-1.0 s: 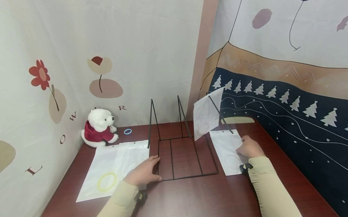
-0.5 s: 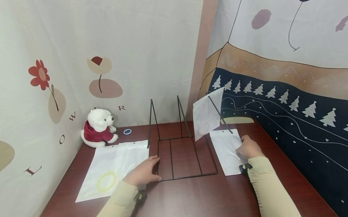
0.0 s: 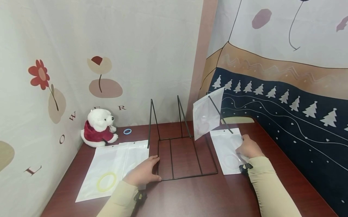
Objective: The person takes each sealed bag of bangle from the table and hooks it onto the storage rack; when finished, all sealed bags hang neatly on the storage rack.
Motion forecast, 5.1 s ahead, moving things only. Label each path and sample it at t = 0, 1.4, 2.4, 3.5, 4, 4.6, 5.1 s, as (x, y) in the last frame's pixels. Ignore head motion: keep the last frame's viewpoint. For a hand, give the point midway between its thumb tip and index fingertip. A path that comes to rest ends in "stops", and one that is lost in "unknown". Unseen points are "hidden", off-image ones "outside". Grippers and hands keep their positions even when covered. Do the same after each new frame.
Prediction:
right hand: (237, 145) (234, 135) (232, 135) (232, 134) (233, 132) (232, 131) (231, 130)

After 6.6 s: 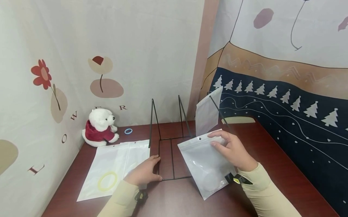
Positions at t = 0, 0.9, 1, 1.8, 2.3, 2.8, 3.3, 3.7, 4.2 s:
sealed bag with pale lavender bangle: (208, 163) (200, 152) (199, 152) (196, 158) (191, 152) (192, 158) (192, 153) (190, 151) (187, 150)
right hand: (206, 140) (201, 139) (201, 139) (201, 144) (196, 140) (198, 138) (197, 136) (196, 136) (194, 141)

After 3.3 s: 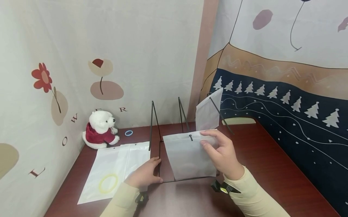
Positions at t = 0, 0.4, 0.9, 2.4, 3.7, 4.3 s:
sealed bag with pale lavender bangle: (192, 155) (190, 152) (187, 151) (180, 148) (184, 147) (187, 140)
right hand: (197, 138) (196, 138) (194, 143) (186, 149) (188, 147) (191, 137)

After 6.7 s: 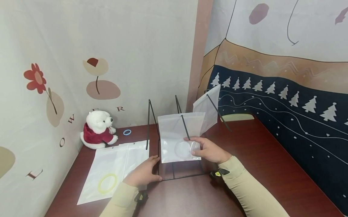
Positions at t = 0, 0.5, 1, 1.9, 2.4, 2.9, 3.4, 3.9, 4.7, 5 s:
sealed bag with pale lavender bangle: (181, 137) (181, 137) (180, 133) (180, 130) (180, 128) (179, 127) (179, 124) (180, 123) stops
right hand: (183, 148) (183, 147) (183, 145) (184, 143) (184, 143) (185, 141) (186, 137) (186, 137) (186, 143) (187, 143)

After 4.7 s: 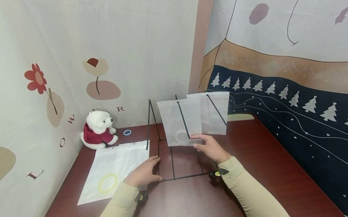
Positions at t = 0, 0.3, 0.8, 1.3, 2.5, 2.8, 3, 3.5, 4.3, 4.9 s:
right hand: (187, 143) (187, 143) (190, 143) (194, 144) (205, 157) (205, 158) (206, 158) stops

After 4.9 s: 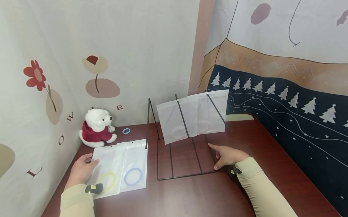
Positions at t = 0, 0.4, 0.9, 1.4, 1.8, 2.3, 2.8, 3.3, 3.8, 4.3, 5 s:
sealed bag with yellow bangle: (104, 171) (104, 171) (104, 171) (105, 171) (105, 171) (106, 171) (107, 167) (112, 163) (116, 162) (120, 162) (132, 170)
left hand: (88, 157) (88, 159) (88, 161) (89, 163) (90, 165) (88, 159) (91, 153) (95, 152) (99, 150) (102, 153) (111, 160)

